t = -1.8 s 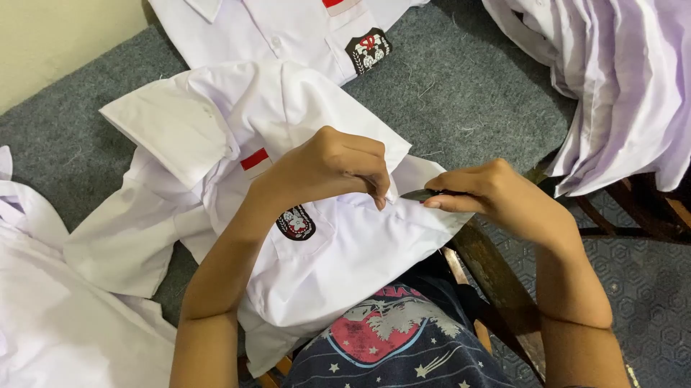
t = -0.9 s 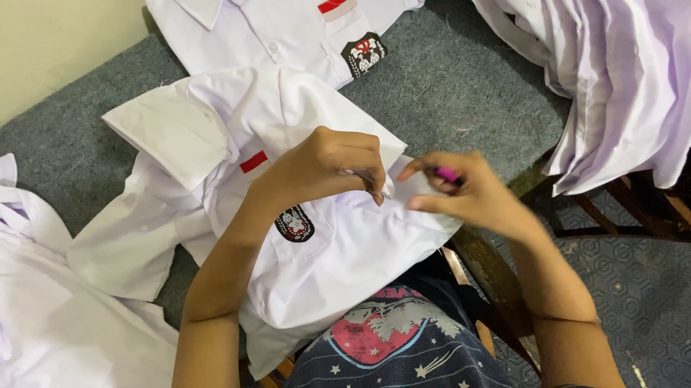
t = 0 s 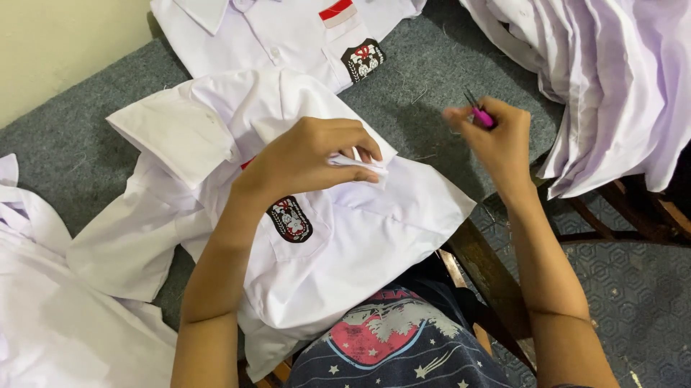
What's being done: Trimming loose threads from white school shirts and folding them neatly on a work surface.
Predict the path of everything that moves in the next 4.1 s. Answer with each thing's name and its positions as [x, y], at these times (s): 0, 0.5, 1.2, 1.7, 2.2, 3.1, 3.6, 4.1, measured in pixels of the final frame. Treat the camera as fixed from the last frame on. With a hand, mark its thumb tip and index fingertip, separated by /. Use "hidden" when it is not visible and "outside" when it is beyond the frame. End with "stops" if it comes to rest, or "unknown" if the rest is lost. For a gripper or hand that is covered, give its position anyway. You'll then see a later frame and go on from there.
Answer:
white school shirt with badge: [306, 210] [308, 207] [286, 215] [291, 215] [287, 213] [300, 203] [309, 199] [302, 204]
black and pink thread snips: [482, 115] [453, 106] [461, 115] stops
left hand: [378, 181]/[374, 160] [300, 110]/[286, 109] [98, 85]/[47, 59] [61, 89]/[15, 86] [82, 70]/outside [201, 140]/[210, 118] [195, 149]/[179, 162] [161, 110]/[167, 107]
right hand: [445, 118]/[464, 127] [452, 109]/[457, 91] [401, 181]/[412, 181] [432, 166]/[421, 157] [442, 164]/[428, 157] [427, 76]/[420, 86] [437, 102]/[460, 156] [268, 80]/[280, 95]

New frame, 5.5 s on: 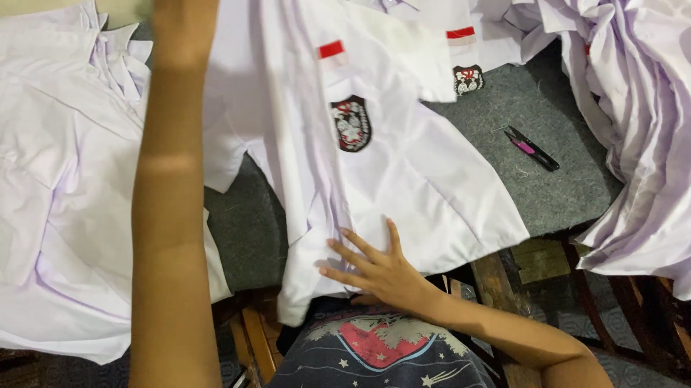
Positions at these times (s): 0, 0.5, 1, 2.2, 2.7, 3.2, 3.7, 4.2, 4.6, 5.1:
white school shirt with badge: [345, 151] [340, 153] [315, 160] [376, 186] [370, 167] [373, 165] [376, 167] [378, 163] [376, 150] [376, 151]
right hand: [350, 279]/[320, 267] [407, 262]/[404, 239] [525, 216]/[535, 192] [509, 41]/[509, 39] [448, 45]/[450, 19] [464, 227]/[452, 221] [515, 185]/[510, 214] [552, 124]/[551, 140] [564, 47]/[565, 48] [513, 62]/[531, 50]

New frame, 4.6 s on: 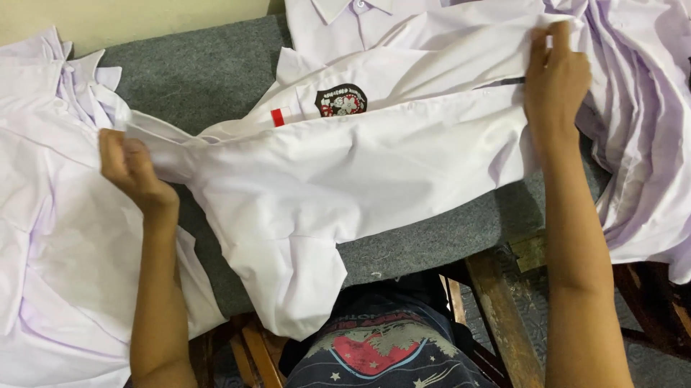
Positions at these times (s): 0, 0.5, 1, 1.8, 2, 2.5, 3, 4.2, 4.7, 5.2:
white school shirt with badge: [362, 156] [362, 157] [358, 147] [357, 163] [359, 159] [358, 153] [366, 152] [370, 143] stops
left hand: [128, 142]/[140, 157] [216, 133]/[194, 129] [226, 80]/[211, 72] [258, 161]/[252, 152] [261, 151]/[254, 140] [222, 160]/[206, 139] [261, 156]/[243, 143] [270, 125]/[247, 108] [278, 128]/[250, 105] [275, 129]/[253, 106]
right hand: [544, 36]/[544, 38] [493, 55]/[511, 42] [272, 115]/[290, 115] [260, 117]/[260, 118] [262, 124]/[265, 124] [262, 148]/[260, 131] [275, 153]/[276, 146] [291, 130]/[287, 126] [281, 127]/[279, 124] [285, 133]/[282, 123]

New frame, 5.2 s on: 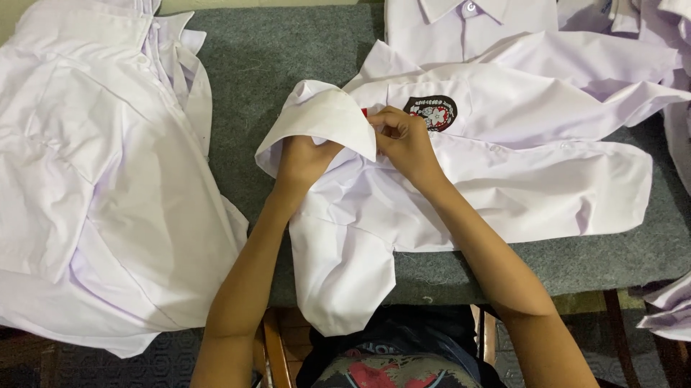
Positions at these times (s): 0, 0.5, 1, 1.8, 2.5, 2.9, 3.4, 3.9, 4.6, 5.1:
white school shirt with badge: [451, 162] [452, 161] [451, 158] [464, 159] [468, 161] [473, 159] [466, 162] stops
left hand: [360, 129]/[338, 100] [361, 132]/[345, 104] [358, 133]/[346, 107] [350, 142]/[351, 119] [355, 151]/[360, 147] [348, 141]/[351, 138] [340, 162]/[365, 106] [369, 123]/[366, 116] [360, 126]/[359, 110] [367, 129]/[362, 110]
right hand: [361, 133]/[361, 122] [358, 136]/[361, 124] [357, 141]/[365, 124] [374, 130]/[377, 117] [367, 132]/[372, 115] [368, 131]/[372, 114] [370, 132]/[373, 113] [370, 125]/[367, 117] [371, 126]/[375, 122] [367, 130]/[372, 134]

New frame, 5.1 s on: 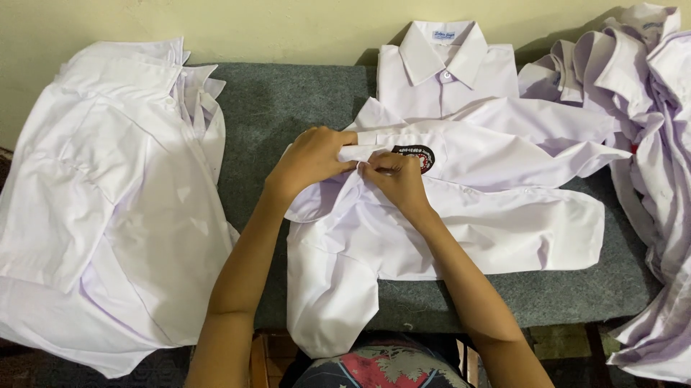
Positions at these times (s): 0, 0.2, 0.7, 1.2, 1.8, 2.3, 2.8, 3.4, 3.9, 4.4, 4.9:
white school shirt with badge: [441, 199] [441, 198] [441, 197] [442, 196] [431, 198] [426, 198] stops
left hand: [358, 167]/[355, 151] [360, 166]/[356, 153] [358, 164]/[357, 157] [355, 164]/[364, 149] [333, 182]/[333, 179] [323, 191]/[329, 187] [320, 183]/[324, 183] [322, 188]/[327, 183] [327, 202]/[329, 181] [321, 191]/[328, 189] [317, 187]/[324, 185]
right hand: [359, 168]/[363, 172] [363, 169]/[365, 171] [368, 161]/[372, 159] [372, 158]/[376, 163] [343, 184]/[343, 187] [336, 189]/[339, 179] [334, 184]/[334, 174] [335, 190]/[336, 179] [335, 188]/[338, 180] [337, 188]/[339, 185] [336, 185]/[339, 178]

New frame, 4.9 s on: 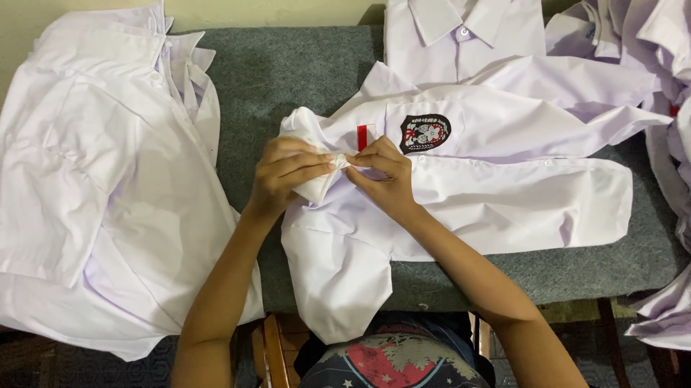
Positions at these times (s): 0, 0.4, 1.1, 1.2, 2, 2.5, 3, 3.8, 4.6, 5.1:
left hand: [324, 169]/[332, 166] [316, 166]/[320, 173] [292, 224]/[273, 204] [287, 232]/[291, 256] [325, 179]/[335, 196] [330, 177]/[333, 200] [330, 187]/[329, 200] [339, 187]/[334, 203] [330, 194]/[317, 186] [321, 196]/[310, 183]
right hand: [345, 165]/[347, 157] [337, 173]/[333, 161] [340, 178]/[340, 175] [341, 180]/[341, 180] [333, 185]/[337, 182] [340, 181]/[339, 177] [337, 183]/[335, 182] [340, 204]/[346, 196] [335, 198]/[335, 200] [330, 193]/[328, 190]

